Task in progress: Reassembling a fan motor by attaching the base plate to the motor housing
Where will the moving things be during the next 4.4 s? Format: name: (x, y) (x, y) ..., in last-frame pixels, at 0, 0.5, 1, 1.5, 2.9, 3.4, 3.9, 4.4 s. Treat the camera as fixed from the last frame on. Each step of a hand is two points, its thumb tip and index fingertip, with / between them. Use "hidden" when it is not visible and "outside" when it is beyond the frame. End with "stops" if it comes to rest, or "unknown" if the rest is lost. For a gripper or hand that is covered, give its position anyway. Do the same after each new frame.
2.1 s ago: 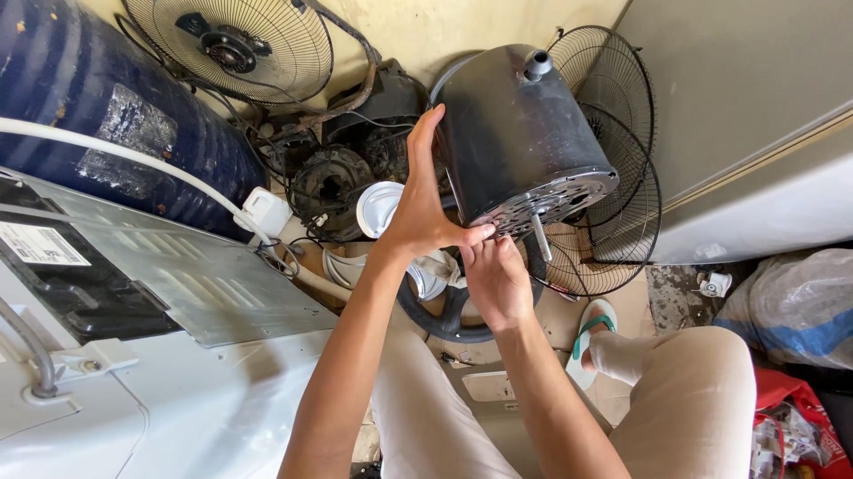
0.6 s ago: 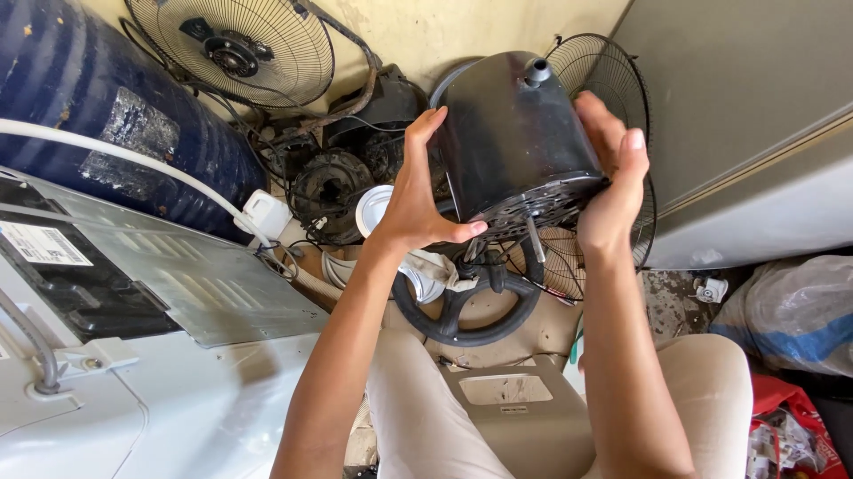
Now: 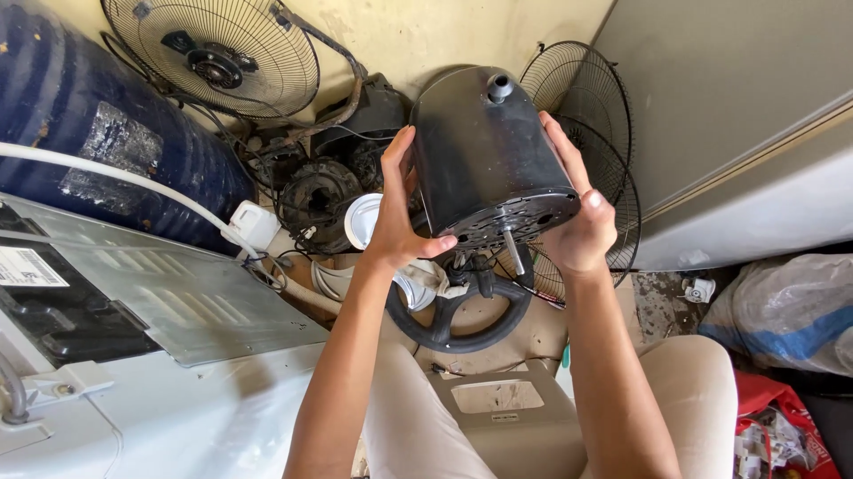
right hand: (584, 198)/(542, 122) (553, 206)/(563, 158) (564, 213)/(566, 202) (556, 212)/(567, 209) (564, 202)/(564, 188) (552, 220)/(533, 83) (554, 211)/(552, 175) (560, 215)/(557, 209)

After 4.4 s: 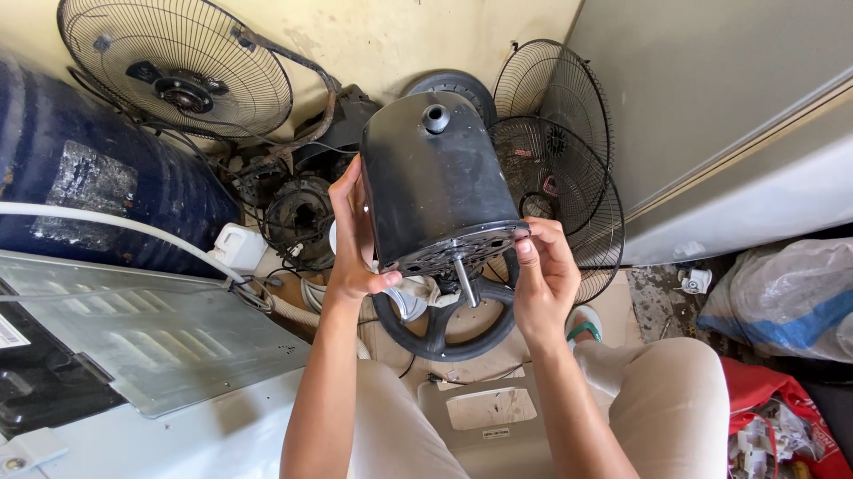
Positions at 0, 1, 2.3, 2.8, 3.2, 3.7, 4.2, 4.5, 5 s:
left hand: (405, 283)/(358, 161) (407, 285)/(359, 163) (402, 273)/(378, 268) (411, 277)/(393, 269) (409, 277)/(401, 270) (406, 275)/(398, 273) stops
right hand: (525, 239)/(521, 232) (498, 252)/(515, 231) (527, 244)/(521, 227) (538, 235)/(529, 224) (546, 234)/(537, 225) (544, 235)/(536, 225) (548, 236)/(541, 230) (546, 239)/(540, 236) (541, 239)/(533, 235)

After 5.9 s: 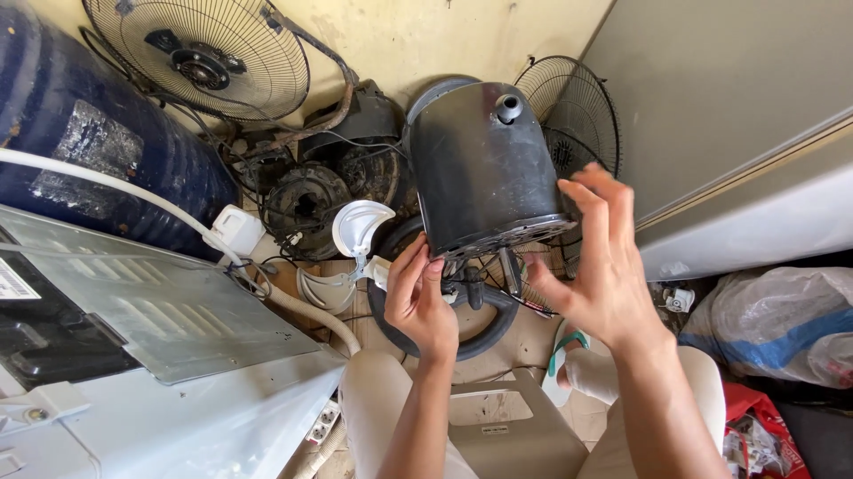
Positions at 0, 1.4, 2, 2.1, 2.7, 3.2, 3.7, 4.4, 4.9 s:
black fan motor housing: (481, 162) (503, 131) (489, 117) (487, 116) (485, 118) (502, 126) stops
black perforated base plate: (503, 239) (561, 208) (476, 244) (476, 244) (464, 246) (447, 245) hidden hidden hidden
left hand: (434, 259)/(428, 247) (463, 248)/(451, 233) (461, 254)/(438, 229) (496, 258)/(436, 211) (494, 241)/(425, 167) (476, 235)/(430, 182) (462, 235)/(436, 214) (451, 237)/(433, 230) (448, 239)/(436, 234)
right hand: (526, 258)/(562, 185) (451, 215)/(453, 224) (496, 254)/(426, 198) (487, 247)/(430, 201) (464, 253)/(445, 200) (449, 230)/(429, 223) (463, 236)/(447, 229) (467, 239)/(449, 231) (464, 235)/(444, 238)

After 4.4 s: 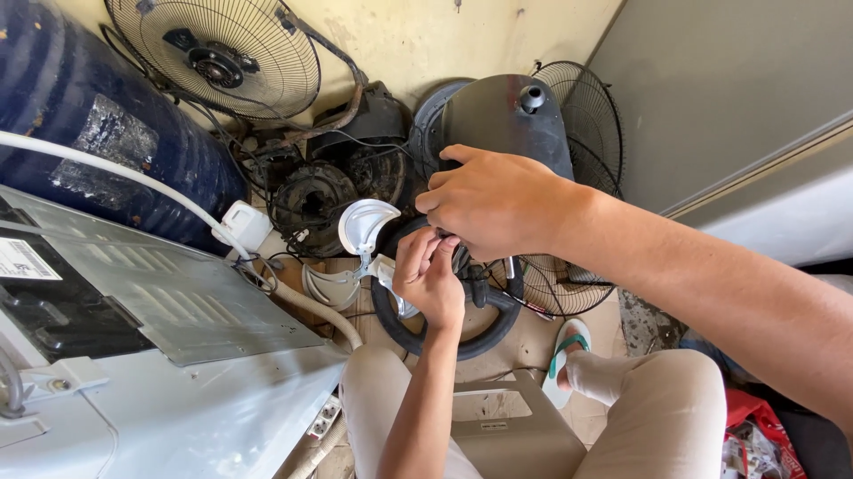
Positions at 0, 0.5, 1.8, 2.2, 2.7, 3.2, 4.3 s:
black fan motor housing: (505, 125) (501, 126) (493, 148) (495, 151) (493, 148) stops
left hand: (453, 233)/(436, 226) (450, 235)/(439, 229) (435, 237)/(428, 230) (429, 238)/(420, 230) (433, 238)/(425, 229) (430, 237)/(420, 228) (435, 244)/(427, 233)
right hand: (468, 234)/(451, 227) (466, 231)/(446, 233) (582, 228)/(568, 213) (548, 233)/(561, 230) (552, 246)/(566, 239) (548, 219)/(561, 207) (559, 217)/(564, 206)

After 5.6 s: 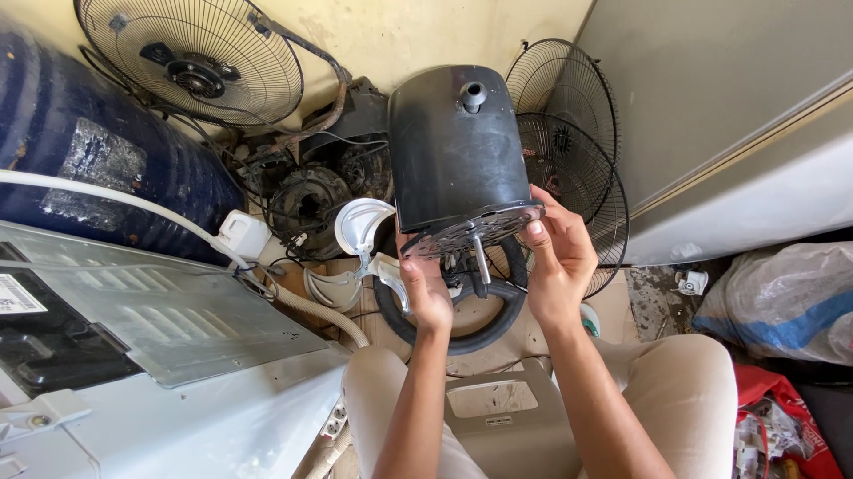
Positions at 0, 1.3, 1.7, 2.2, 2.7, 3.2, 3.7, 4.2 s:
black perforated base plate: (473, 230) (480, 228) (477, 231) (481, 228) (483, 238) (479, 251) stops
left hand: (402, 265)/(397, 233) (407, 228)/(408, 197) (407, 225)/(406, 191) (429, 262)/(401, 199) (408, 250)/(395, 192) (411, 246)/(398, 209) (407, 244)/(394, 211) (402, 245)/(394, 214)
right hand: (538, 221)/(539, 211) (405, 262)/(558, 206) (396, 261)/(555, 203) (480, 250)/(553, 199) (541, 224)/(553, 208) (540, 241)/(544, 232) (543, 223)/(549, 209) (544, 230)/(553, 214)

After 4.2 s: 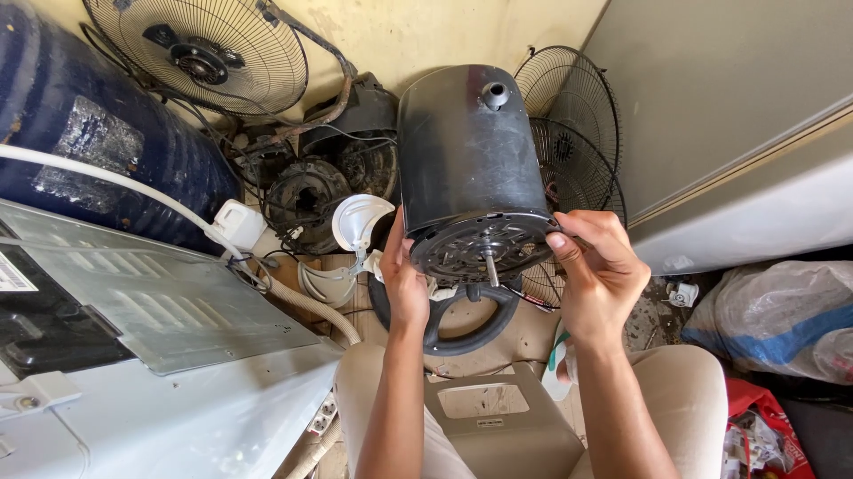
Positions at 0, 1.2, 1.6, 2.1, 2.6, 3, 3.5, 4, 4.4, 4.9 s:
black perforated base plate: (485, 246) (487, 231) stops
left hand: (406, 242)/(399, 211) (439, 245)/(405, 206) (416, 250)/(408, 211) (417, 245)/(412, 209) (418, 248)/(418, 204) (434, 237)/(429, 201) (429, 245)/(430, 221) (424, 251)/(438, 227) (425, 254)/(433, 229) (422, 252)/(430, 233)
right hand: (553, 232)/(562, 217) (541, 218)/(559, 186) (469, 228)/(554, 174) (468, 231)/(549, 173) (472, 233)/(546, 170) (468, 231)/(544, 174) (528, 222)/(553, 185) (530, 218)/(564, 181) (541, 217)/(561, 183) (538, 221)/(576, 190)

